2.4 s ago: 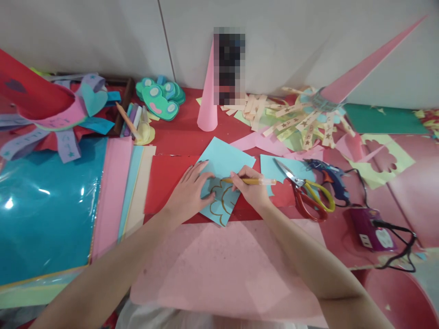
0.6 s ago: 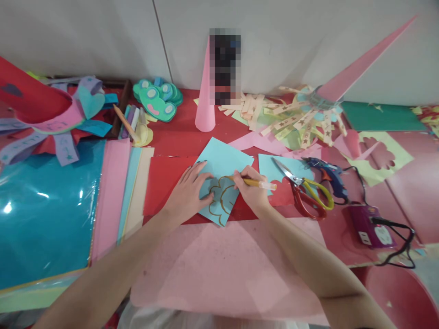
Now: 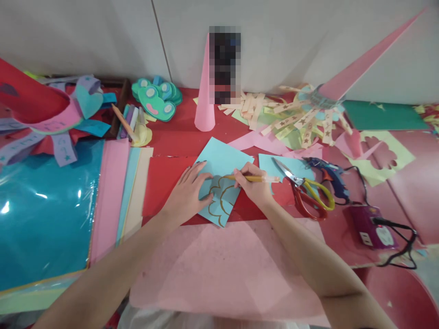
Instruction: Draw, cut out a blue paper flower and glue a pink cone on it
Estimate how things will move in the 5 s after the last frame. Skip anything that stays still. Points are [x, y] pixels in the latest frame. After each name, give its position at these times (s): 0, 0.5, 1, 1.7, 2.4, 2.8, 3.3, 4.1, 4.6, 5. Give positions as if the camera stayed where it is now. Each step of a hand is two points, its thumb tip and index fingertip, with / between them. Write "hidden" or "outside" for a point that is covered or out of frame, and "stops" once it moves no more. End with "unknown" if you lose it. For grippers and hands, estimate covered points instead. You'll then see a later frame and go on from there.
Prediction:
right hand: [233, 171]/[241, 181] [236, 170]/[245, 180] [239, 170]/[247, 181] [235, 170]/[243, 181] [238, 171]/[246, 182] [238, 170]/[247, 182] [242, 171]/[251, 182] [243, 169]/[251, 181] [238, 170]/[246, 182] [241, 171]/[250, 183]

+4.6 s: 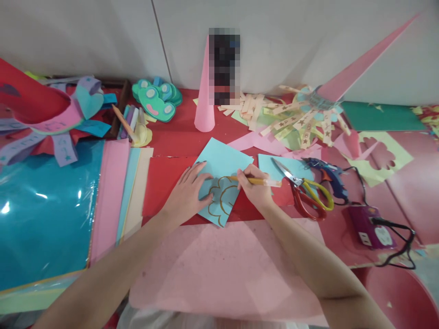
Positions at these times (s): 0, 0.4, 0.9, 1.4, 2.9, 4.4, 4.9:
light blue paper with flower drawing: [220, 181] [220, 181] [220, 181] [219, 181] [207, 191] stops
yellow marker pen: [254, 181] [257, 181] [257, 181] [269, 177] [247, 165] [245, 176] [247, 176]
left hand: [209, 192]/[210, 180] [209, 191]/[210, 181] [209, 191]/[210, 181] [209, 190]/[211, 180] [211, 192]/[215, 188] [209, 191]/[214, 191] [209, 190]/[214, 191]
right hand: [237, 171]/[245, 182] [241, 172]/[250, 183] [241, 173]/[253, 183] [255, 162]/[252, 160] [228, 161]/[236, 171] [225, 170]/[237, 180] [226, 169]/[240, 180]

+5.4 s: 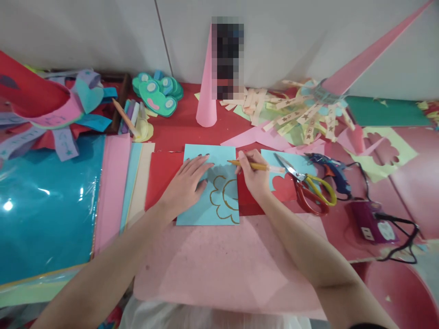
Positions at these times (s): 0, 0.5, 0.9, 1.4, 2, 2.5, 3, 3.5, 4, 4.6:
yellow marker pen: [255, 165] [266, 172] [254, 177] [245, 185] [245, 186] [249, 186] [248, 185] [251, 186] [252, 169] [253, 170]
left hand: [203, 178]/[212, 167] [206, 181]/[209, 166] [207, 180]/[212, 167] [207, 180]/[212, 166] [207, 180]/[212, 166] [207, 180]/[211, 166] [207, 180]/[212, 166] [207, 180]/[212, 166] [214, 185]/[221, 176] [214, 187]/[221, 184]
right hand: [240, 154]/[242, 165] [253, 157]/[251, 166] [237, 166]/[244, 177] [225, 175]/[233, 184] [228, 175]/[234, 185] [232, 172]/[239, 185] [230, 173]/[237, 185] [236, 170]/[245, 184] [238, 160]/[242, 169] [238, 160]/[248, 174]

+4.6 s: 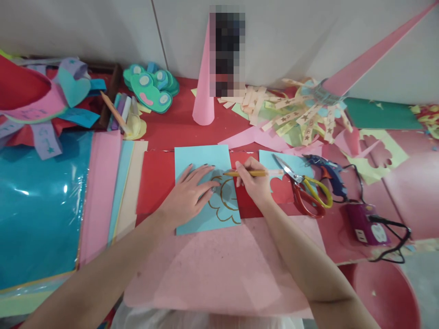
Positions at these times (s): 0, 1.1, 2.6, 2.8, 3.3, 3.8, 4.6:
yellow marker pen: [252, 173] [253, 174] [253, 175] [253, 175] [255, 176] [255, 178] [274, 177]
right hand: [236, 162]/[246, 176] [234, 164]/[243, 176] [235, 163]/[244, 177] [237, 163]/[245, 177] [239, 162]/[247, 177] [241, 163]/[249, 178] [260, 158]/[263, 173]

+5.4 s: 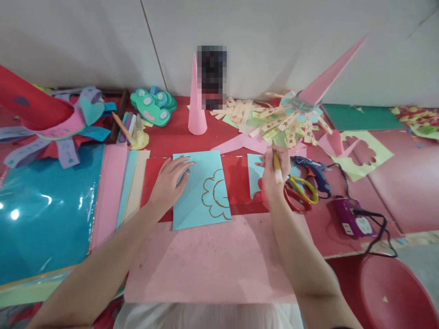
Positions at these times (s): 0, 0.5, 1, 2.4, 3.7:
light blue paper with flower drawing: [200, 188] [200, 189] [199, 189] [202, 191] [221, 135]
yellow marker pen: [276, 164] [270, 144] [269, 144] [269, 144] hidden
left hand: [187, 171]/[195, 165] [188, 172]/[195, 166] [190, 176]/[194, 163] [194, 178]/[194, 162] [217, 169]/[213, 156]
right hand: [271, 149]/[269, 152] [269, 154]/[271, 143] [253, 162]/[249, 159] [231, 166]/[229, 166] [256, 152]/[258, 155]

